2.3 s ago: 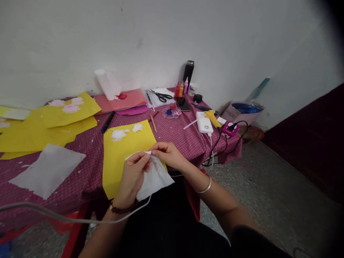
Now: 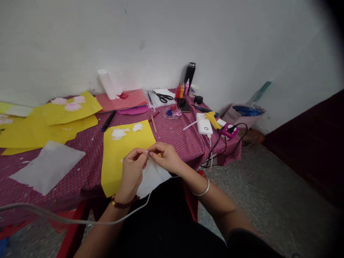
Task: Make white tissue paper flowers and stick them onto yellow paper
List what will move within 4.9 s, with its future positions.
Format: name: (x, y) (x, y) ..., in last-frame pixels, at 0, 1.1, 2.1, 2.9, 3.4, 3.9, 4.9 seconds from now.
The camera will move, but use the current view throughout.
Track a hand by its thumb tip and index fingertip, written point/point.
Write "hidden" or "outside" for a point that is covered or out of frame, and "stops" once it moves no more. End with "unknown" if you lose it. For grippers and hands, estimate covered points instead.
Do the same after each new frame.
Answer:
white tissue paper sheet: (152, 173) (150, 169) (155, 142) (154, 142) (156, 143) (158, 143) (160, 147)
left hand: (148, 154)/(147, 155) (146, 147)/(148, 151) (162, 154)/(162, 145) (161, 153)/(160, 154) (160, 153)/(160, 156) (162, 152)/(163, 152) (161, 154)/(162, 156)
right hand: (150, 153)/(146, 154) (153, 145)/(155, 148) (162, 155)/(162, 150) (165, 155)/(162, 150) (165, 154)/(166, 157) (166, 153)/(163, 153) (169, 156)/(163, 155)

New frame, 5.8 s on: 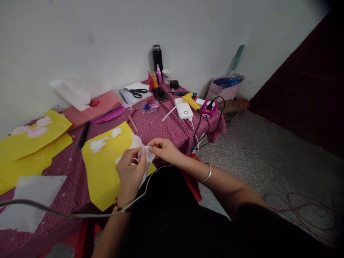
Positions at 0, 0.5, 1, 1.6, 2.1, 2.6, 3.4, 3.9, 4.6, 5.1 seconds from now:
white tissue paper sheet: (142, 152) (140, 152) (143, 158) (144, 163) (144, 160) (140, 160) (115, 163) (59, 158) (120, 165) (117, 167)
left hand: (143, 153)/(143, 150) (142, 153)/(144, 153) (143, 153)/(143, 154) (142, 153)/(142, 155) (138, 155)/(138, 160) (125, 160)/(126, 161) (120, 169)/(120, 170) (96, 170)/(99, 157) (130, 170)/(130, 174) (131, 177)/(132, 184)
right hand: (148, 149)/(146, 150) (150, 152)/(143, 153) (149, 153)/(143, 153) (148, 153)/(143, 154) (154, 150)/(150, 148) (150, 153)/(148, 150) (112, 166)/(116, 160) (120, 175)/(120, 160) (133, 168)/(138, 168) (134, 169)/(138, 167)

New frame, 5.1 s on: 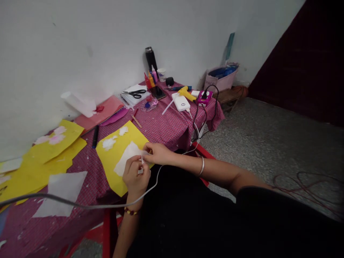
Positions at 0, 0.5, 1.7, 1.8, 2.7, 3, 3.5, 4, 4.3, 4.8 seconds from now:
white tissue paper sheet: (128, 156) (141, 161) (144, 160) (142, 163) (146, 162) (146, 164) (144, 159) (148, 157) (144, 161) (150, 161)
left hand: (142, 163)/(143, 168) (130, 158)/(138, 162) (139, 158)/(139, 161) (132, 153)/(134, 160) (135, 155)/(134, 153) (137, 154)/(137, 152) (135, 155)/(135, 154) (138, 158)/(138, 154) (134, 156)/(131, 155) (142, 158)/(141, 155)
right hand: (143, 158)/(146, 156) (142, 156)/(144, 156) (141, 153)/(147, 151) (142, 155)/(147, 154) (141, 147)/(147, 148) (141, 150)/(141, 147) (143, 148)/(145, 149) (139, 141)/(145, 151) (139, 148)/(146, 150) (140, 148)/(147, 150)

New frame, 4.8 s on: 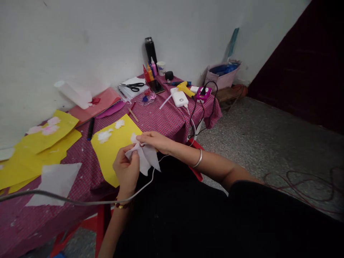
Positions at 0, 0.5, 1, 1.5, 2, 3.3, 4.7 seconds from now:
white tissue paper sheet: (145, 154) (147, 157) (136, 147) (139, 149) (144, 155) (140, 145) (143, 151)
left hand: (136, 151)/(135, 148) (139, 149)/(138, 152) (137, 155)/(140, 155) (134, 153)/(137, 154) (139, 149)/(140, 150) (129, 151)/(132, 161) (130, 138)/(125, 149)
right hand: (135, 141)/(142, 144) (136, 148)/(141, 149) (135, 146)/(143, 148) (142, 144)/(147, 145) (141, 146)/(145, 147) (144, 148)/(145, 148) (142, 137)/(147, 141)

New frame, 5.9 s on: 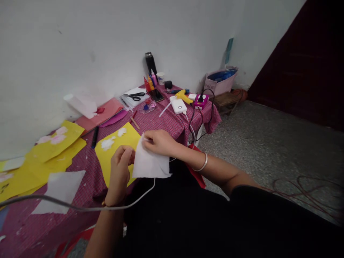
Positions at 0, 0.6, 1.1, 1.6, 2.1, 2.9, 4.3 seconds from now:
white tissue paper sheet: (150, 159) (144, 158) (150, 162) (151, 162) (150, 162) (142, 162) (152, 169)
left hand: (129, 150)/(130, 156) (128, 150)/(131, 160) (139, 160)/(141, 163) (144, 163)/(147, 163) (144, 158)/(143, 158) unknown
right hand: (145, 142)/(149, 144) (139, 146)/(144, 144) (143, 143)/(145, 143) (144, 153)/(139, 144) (143, 151)/(143, 149) (137, 154)/(139, 155) (141, 156)/(141, 152)

